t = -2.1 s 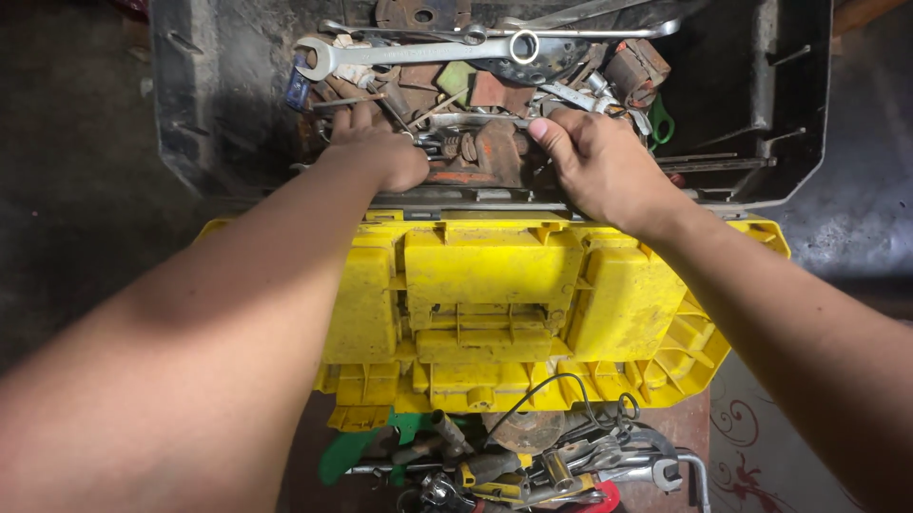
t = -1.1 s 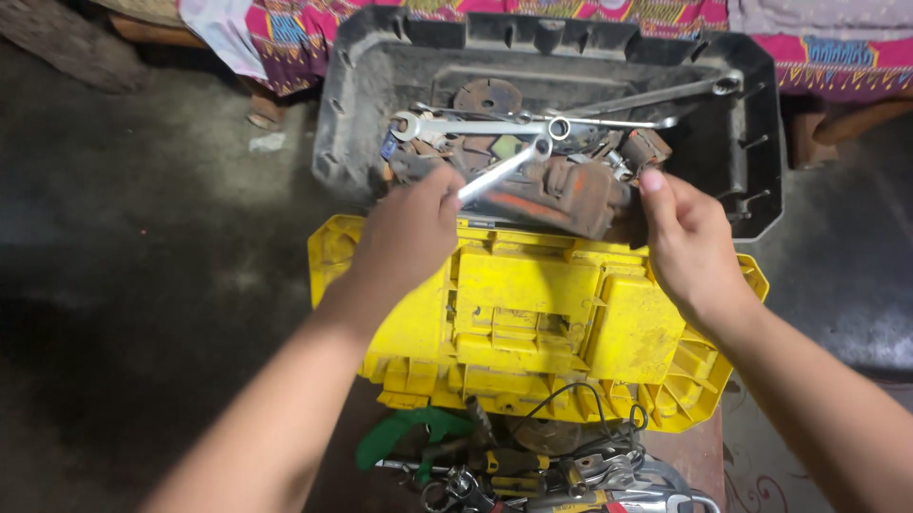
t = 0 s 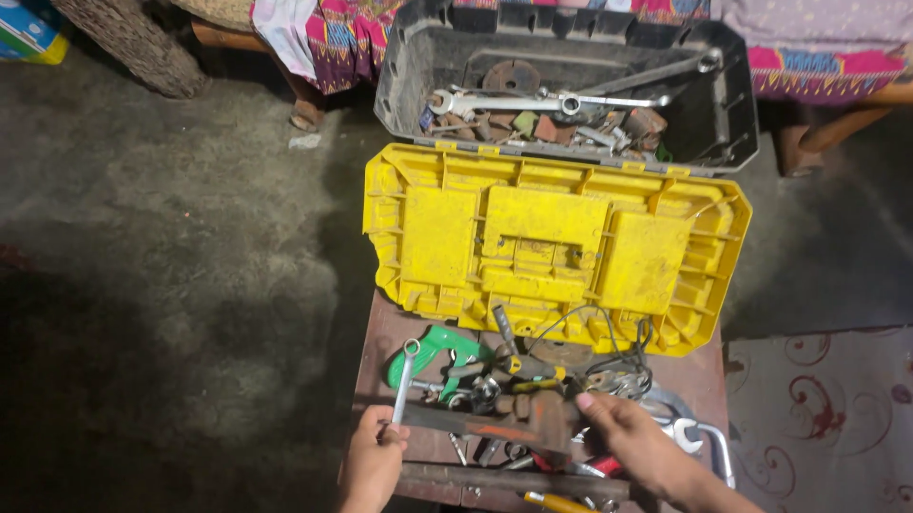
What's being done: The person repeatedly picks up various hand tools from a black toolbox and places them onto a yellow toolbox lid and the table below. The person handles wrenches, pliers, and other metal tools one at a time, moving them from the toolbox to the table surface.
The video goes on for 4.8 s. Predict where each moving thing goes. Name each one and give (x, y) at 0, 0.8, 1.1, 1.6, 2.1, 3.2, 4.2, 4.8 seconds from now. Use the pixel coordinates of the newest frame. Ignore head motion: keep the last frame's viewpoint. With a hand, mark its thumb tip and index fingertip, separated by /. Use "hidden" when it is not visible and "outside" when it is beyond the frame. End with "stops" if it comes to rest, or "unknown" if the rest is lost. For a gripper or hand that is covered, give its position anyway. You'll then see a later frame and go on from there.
rusty orange pipe wrench: (506, 429) (495, 450) stops
small silver combination wrench: (404, 388) (486, 423) (493, 426) (490, 424) (507, 402) stops
blue metal clamp with guide rods: hidden hidden hidden hidden hidden hidden (623, 151) (539, 365)
left hand: (393, 431)/(395, 417) (446, 424)/(454, 418) (454, 426)/(460, 421) (446, 457)/(463, 415) (456, 383)/(456, 362) (563, 133)/(551, 122) (594, 146)/(582, 85) (491, 352)/(499, 347)
right hand: (583, 403)/(574, 425) (555, 448)/(559, 434) (565, 448)/(561, 436) (559, 437)/(559, 428) (602, 307)/(594, 310) (649, 178)/(661, 171) (672, 166)/(660, 157) (612, 374)/(585, 354)

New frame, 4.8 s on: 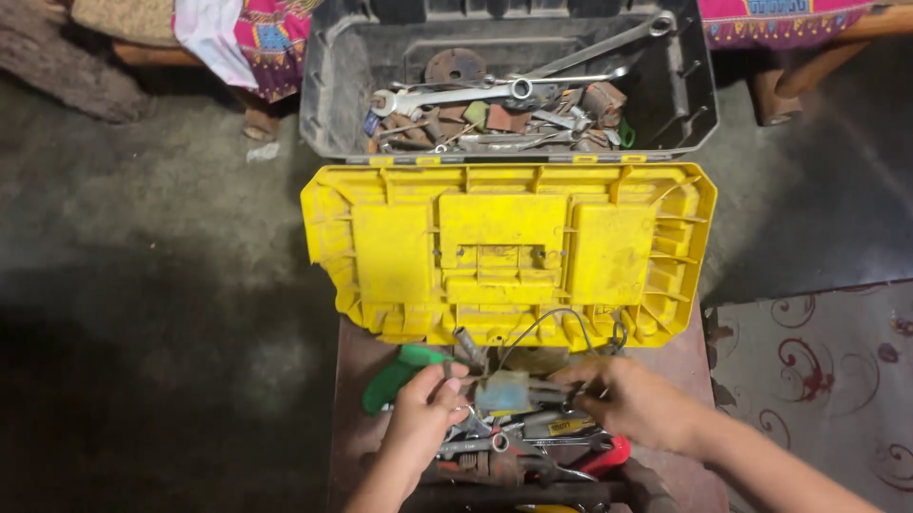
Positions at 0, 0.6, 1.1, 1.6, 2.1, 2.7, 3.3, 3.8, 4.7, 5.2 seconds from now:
blue metal clamp with guide rods: (505, 393) (464, 431) (467, 411) stops
long dark open-end wrench: hidden hidden hidden hidden hidden hidden hidden (489, 151) (536, 98) (552, 309)
grey locking pliers: (502, 141) (502, 141) (502, 141) (502, 141) (502, 141) (502, 141) (509, 149) (519, 115) (604, 15) (583, 272)
long metal bar with socket end: hidden hidden hidden hidden hidden (504, 128) (511, 132) (516, 87) outside (641, 245)
left hand: (455, 383)/(465, 374) (436, 437)/(436, 420) (420, 379)/(403, 352) (473, 117)/(475, 77) (477, 132)/(471, 109) (480, 123)/(470, 104) (480, 125)/(471, 107) (468, 129)/(470, 101) (552, 126)/(525, 106) (578, 322)/(591, 315)
right hand: (575, 405)/(548, 383) (553, 467)/(517, 424) (587, 331)/(578, 309) (594, 123)/(590, 107) (540, 175)/(560, 155) (525, 178)/(541, 158) (538, 169)/(555, 159) (538, 141)/(545, 135) (651, 98)/(650, 138) (607, 337)/(591, 328)

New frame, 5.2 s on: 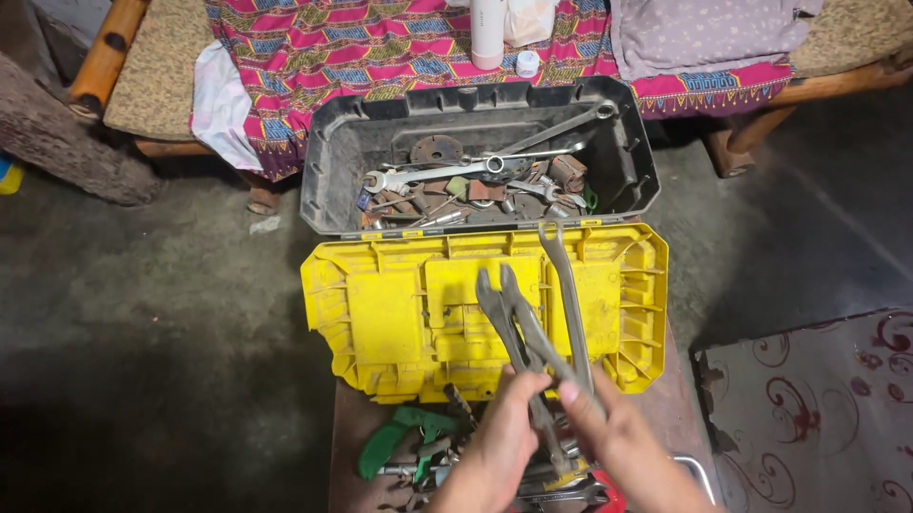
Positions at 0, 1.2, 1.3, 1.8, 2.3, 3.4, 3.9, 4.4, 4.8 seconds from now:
long dark open-end wrench: (521, 363) outside outside (428, 506) stops
grey locking pliers: (534, 331) (568, 446) (568, 449) (572, 454) (582, 456) (551, 463) stops
long metal bar with socket end: (571, 306) (591, 468) (588, 470) (591, 467) (609, 465) (560, 489) stops
left hand: (535, 376)/(550, 368) (542, 477)/(532, 441) (539, 481)/(531, 446) (526, 484)/(535, 445) (517, 491)/(535, 445) (489, 276)/(493, 249) (424, 202)/(423, 187) (450, 209)/(441, 199) (431, 221)/(423, 195)
right hand: (565, 388)/(555, 380) (569, 497)/(553, 480) (566, 499)/(552, 484) (547, 492)/(538, 485) (544, 477)/(536, 476) (550, 320)/(564, 296) (494, 201)/(493, 189) (485, 232)/(490, 203) (485, 241)/(494, 208)

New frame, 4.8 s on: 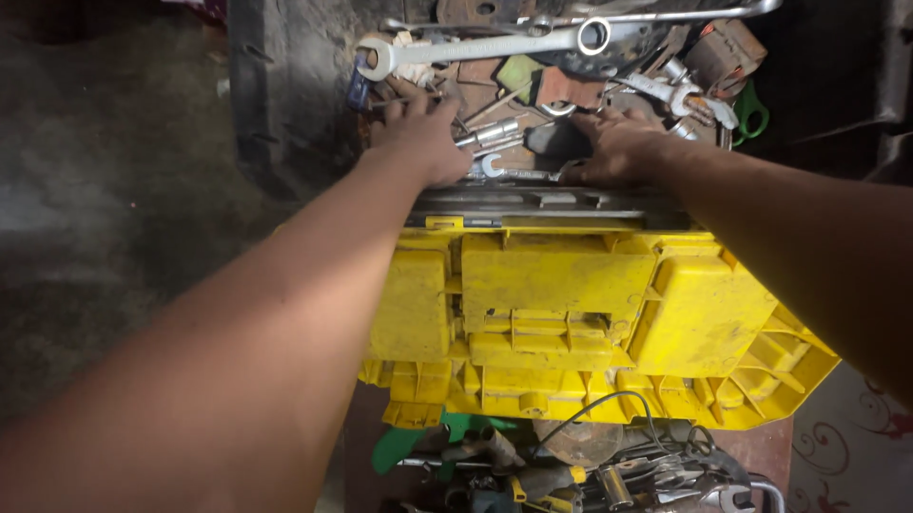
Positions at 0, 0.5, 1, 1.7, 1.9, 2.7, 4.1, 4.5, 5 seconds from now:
grinding disc with silver hub: hidden hidden hidden (447, 105) (454, 100) (457, 481) (419, 465) stops
flat dark grey worn disc piece: (556, 140) (555, 143) (551, 145) (564, 106) (621, 14) (598, 468) (456, 435) (448, 456) (448, 448)
left hand: (471, 162)/(456, 102) (430, 167)/(448, 121) (420, 169)/(427, 111) (447, 123)/(441, 106) (458, 109)/(451, 84) (445, 512)/(439, 475) outside/(390, 451) outside/(393, 456) (393, 429)/(343, 383)
right hand: (557, 185)/(575, 116) (561, 175)/(584, 119) (558, 172)/(575, 125) (553, 139)/(582, 97) (603, 58)/(610, 53) outside/(619, 500) outside/(468, 507) outside outside/(536, 487)

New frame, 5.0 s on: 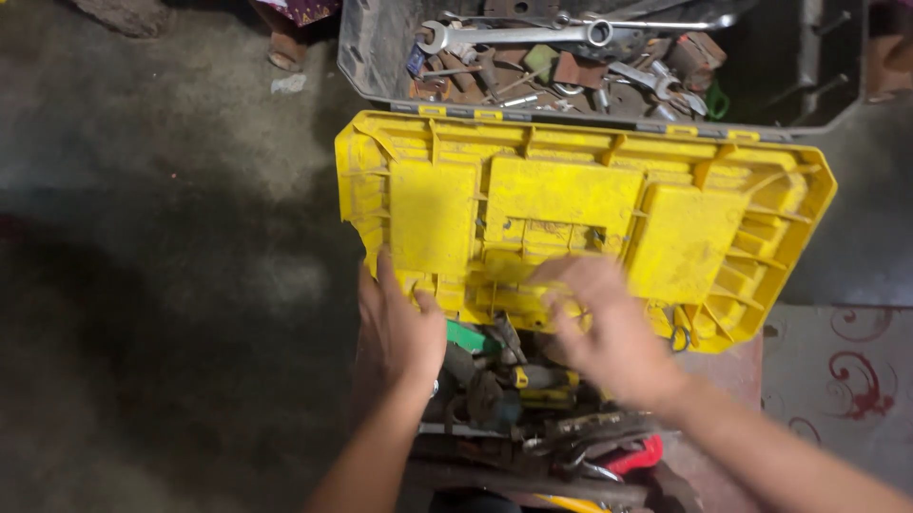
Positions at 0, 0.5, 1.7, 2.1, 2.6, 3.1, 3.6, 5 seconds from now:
large silver combination wrench: (514, 36) (514, 36) (501, 50) (518, 54) (562, 54) (564, 173) (544, 417) (550, 437)
black triangular metal plate: hidden hidden hidden hidden (625, 75) (707, 254) (645, 478) (652, 506)
left hand: (419, 299)/(383, 257) (499, 58)/(505, 7) (517, 72)/(496, 24) (513, 75)/(495, 30) (513, 90)/(504, 13) (535, 188)/(528, 135) (500, 424)/(497, 339) (490, 426)/(497, 416)
right hand: (550, 301)/(541, 282) (603, 68)/(601, 59) (559, 92)/(578, 34) (581, 92)/(584, 66) (614, 79)/(616, 61) (669, 222)/(670, 224) (619, 431)/(613, 413) (621, 444)/(614, 413)

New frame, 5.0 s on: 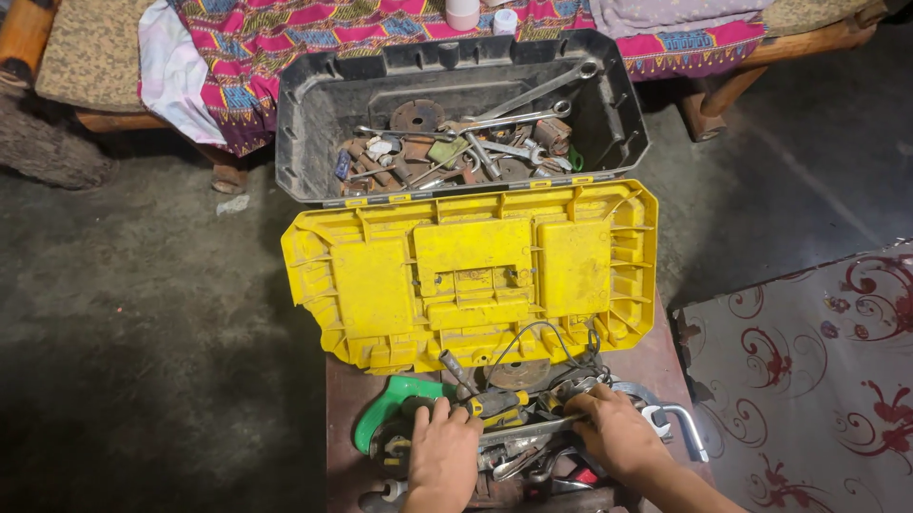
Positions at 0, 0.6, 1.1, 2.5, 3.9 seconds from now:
black triangular metal plate: (606, 467) (595, 458) (596, 428) stops
left hand: (465, 442)/(470, 433) (450, 462)/(471, 413) (458, 316)/(459, 287) (459, 175)/(459, 145) (457, 184)/(463, 170)
right hand: (577, 429)/(567, 405) (582, 440)/(568, 390) (559, 315)/(559, 291) (543, 207)/(551, 178) (534, 192)/(533, 173)

